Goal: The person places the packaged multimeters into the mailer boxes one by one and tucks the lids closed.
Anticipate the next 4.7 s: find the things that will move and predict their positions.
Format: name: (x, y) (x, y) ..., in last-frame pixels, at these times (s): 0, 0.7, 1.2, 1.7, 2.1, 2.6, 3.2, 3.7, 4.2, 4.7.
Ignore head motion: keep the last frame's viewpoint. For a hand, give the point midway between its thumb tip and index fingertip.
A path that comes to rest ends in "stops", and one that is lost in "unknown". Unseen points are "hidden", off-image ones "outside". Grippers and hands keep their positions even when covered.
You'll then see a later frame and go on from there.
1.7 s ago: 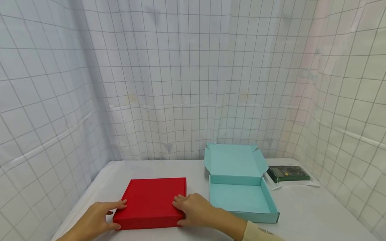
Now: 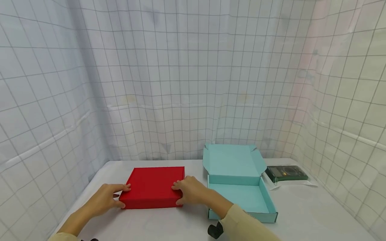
left hand: (123, 197) (125, 191) (127, 186) (134, 177) (140, 174) (150, 172) (163, 173) (173, 176) (185, 181) (197, 190)
right hand: (167, 196) (167, 190) (169, 187) (173, 180) (180, 177) (190, 174) (204, 169) (213, 166) (226, 162) (237, 161)

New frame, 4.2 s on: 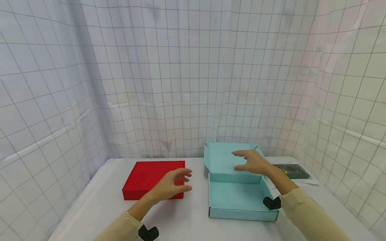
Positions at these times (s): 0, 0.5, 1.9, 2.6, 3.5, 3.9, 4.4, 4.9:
green multimeter in plastic bag: (291, 172) (291, 172) (291, 172) (286, 171) (288, 174) (291, 174) (295, 172) (297, 167)
left hand: (186, 180) (198, 188) (205, 197) stops
right hand: (227, 161) (238, 159) (269, 158) (276, 170) (278, 175) (281, 173) (285, 170) (288, 166)

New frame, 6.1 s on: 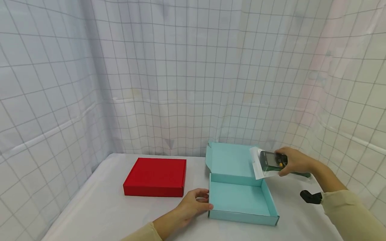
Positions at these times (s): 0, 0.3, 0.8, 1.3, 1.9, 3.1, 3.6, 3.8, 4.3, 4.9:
green multimeter in plastic bag: (282, 164) (272, 166) (260, 175) (250, 183) (245, 189) (238, 195) (238, 197) stops
right hand: (269, 163) (260, 165) (248, 174) (239, 181) (232, 188) (223, 193) (225, 195) (226, 196) (229, 195) (226, 189)

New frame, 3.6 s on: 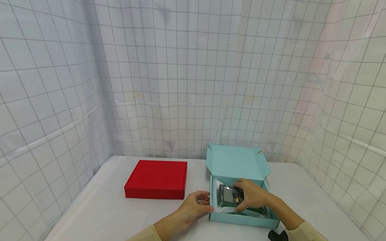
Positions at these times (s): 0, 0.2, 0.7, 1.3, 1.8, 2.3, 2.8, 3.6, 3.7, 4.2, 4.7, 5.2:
left hand: (206, 200) (206, 200) (206, 201) (205, 200) (205, 194) (199, 176) (193, 162) (197, 155) (197, 154) (202, 157) (207, 156) (207, 156)
right hand: (226, 197) (227, 198) (230, 197) (227, 191) (229, 186) (233, 173) (242, 164) (256, 156) (257, 156) (256, 161) stops

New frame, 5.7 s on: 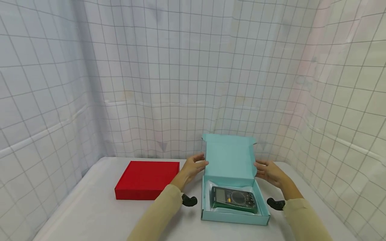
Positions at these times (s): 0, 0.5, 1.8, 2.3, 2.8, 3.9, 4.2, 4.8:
light blue mailer box: (232, 180) (232, 178) (234, 180) (236, 184) (236, 190) (236, 190) (236, 192) (235, 195)
left hand: (200, 158) (201, 162) (202, 167) (201, 173) (202, 177) (197, 173) (199, 174) (198, 176)
right hand: (248, 162) (250, 163) (252, 169) (251, 177) (253, 181) (258, 177) (264, 183) (264, 187)

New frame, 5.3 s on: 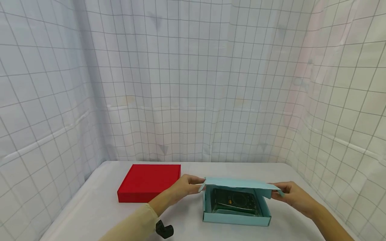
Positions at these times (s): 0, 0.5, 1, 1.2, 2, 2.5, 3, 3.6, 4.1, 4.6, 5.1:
left hand: (199, 183) (199, 184) (199, 188) (199, 189) (200, 193) (200, 193) (199, 195) (196, 201) (196, 218) stops
right hand: (261, 190) (263, 189) (262, 194) (262, 196) (260, 202) (258, 204) (252, 208) (248, 209) stops

